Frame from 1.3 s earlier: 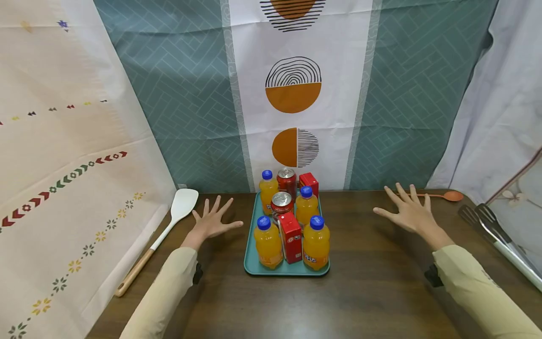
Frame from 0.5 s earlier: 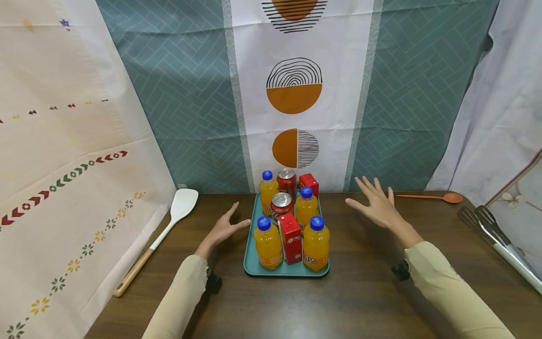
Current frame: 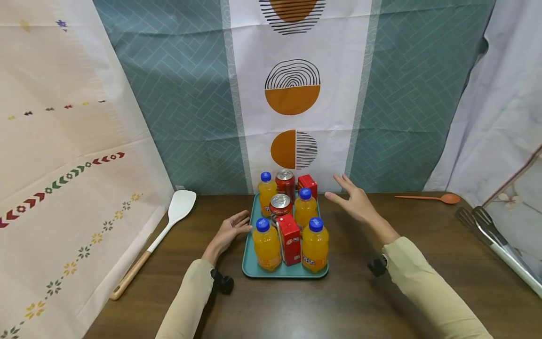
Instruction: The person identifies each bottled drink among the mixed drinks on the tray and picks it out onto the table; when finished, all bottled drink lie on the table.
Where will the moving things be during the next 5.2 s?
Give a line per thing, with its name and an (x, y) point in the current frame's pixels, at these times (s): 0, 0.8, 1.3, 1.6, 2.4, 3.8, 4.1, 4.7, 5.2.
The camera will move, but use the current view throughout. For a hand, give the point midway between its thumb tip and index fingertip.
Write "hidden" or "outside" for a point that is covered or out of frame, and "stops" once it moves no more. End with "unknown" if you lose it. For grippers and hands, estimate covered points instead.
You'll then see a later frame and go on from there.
orange soda bottle with blue cap: (305, 209) (305, 209) (305, 209) (305, 210) (308, 208) (363, 169) (384, 175) (403, 186) (406, 193)
right hand: (329, 183) (305, 188) (299, 194) (300, 195) (303, 191) (363, 140) (385, 148) (406, 162) (410, 171)

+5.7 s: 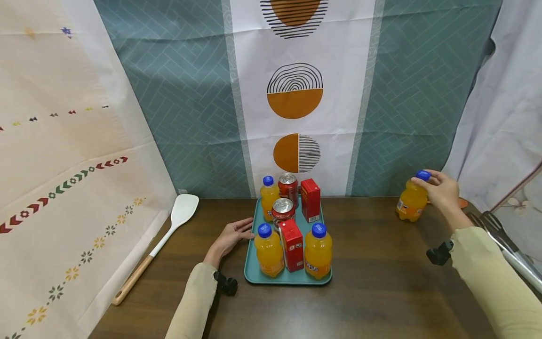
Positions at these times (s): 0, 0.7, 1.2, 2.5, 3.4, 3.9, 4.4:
right hand: (416, 175) (417, 174) (420, 169) (343, 150) (275, 172) (265, 180) (263, 181)

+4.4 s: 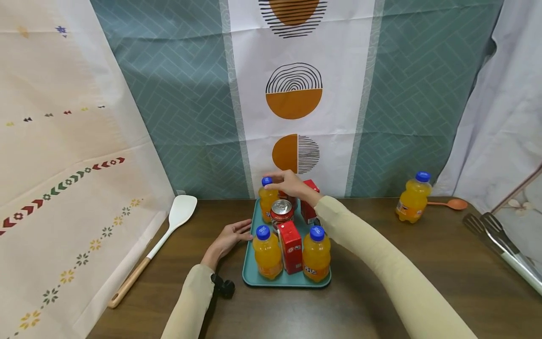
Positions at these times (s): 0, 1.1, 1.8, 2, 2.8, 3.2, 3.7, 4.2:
orange soda bottle with blue cap: (268, 199) (267, 190) (277, 150) (287, 142) (339, 140) (361, 153) (369, 172) (374, 188)
right hand: (262, 182) (259, 169) (271, 121) (281, 111) (337, 107) (361, 122) (370, 145) (374, 163)

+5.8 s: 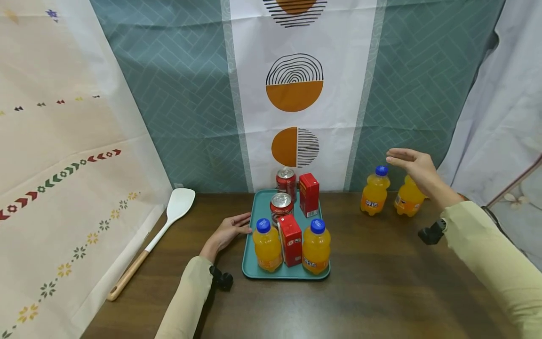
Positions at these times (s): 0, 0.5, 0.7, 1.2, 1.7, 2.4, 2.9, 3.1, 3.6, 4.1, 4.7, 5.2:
orange soda bottle with blue cap: (316, 248) (316, 248) (316, 248) (316, 248) (316, 248) (317, 247) (321, 238) (328, 231) (350, 225) (385, 216) (426, 214) (429, 219)
right hand: (385, 155) (368, 165) (353, 178) (321, 212) (310, 226) (312, 224) (317, 213) (325, 205) (351, 197) (389, 191) (430, 186) (432, 191)

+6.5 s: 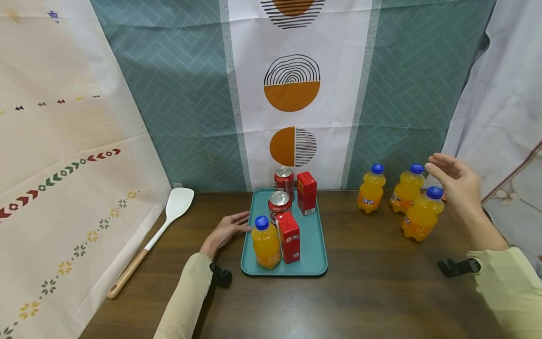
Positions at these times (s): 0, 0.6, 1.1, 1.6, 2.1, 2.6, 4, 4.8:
orange soda bottle with blue cap: (266, 243) (266, 243) (266, 243) (266, 243) (266, 243) (266, 243) (263, 241) (279, 189)
right hand: (429, 160) (355, 181) (301, 197) (267, 207) (255, 217) (253, 223) (254, 217) (278, 153)

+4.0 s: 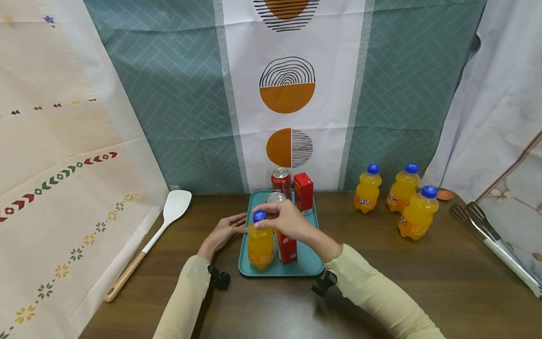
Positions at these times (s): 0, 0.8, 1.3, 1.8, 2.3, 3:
orange soda bottle with blue cap: (260, 242) (276, 190) (329, 183) (364, 199) (377, 209) (382, 217)
right hand: (250, 218) (273, 154) (327, 152) (363, 171) (377, 184) (383, 193)

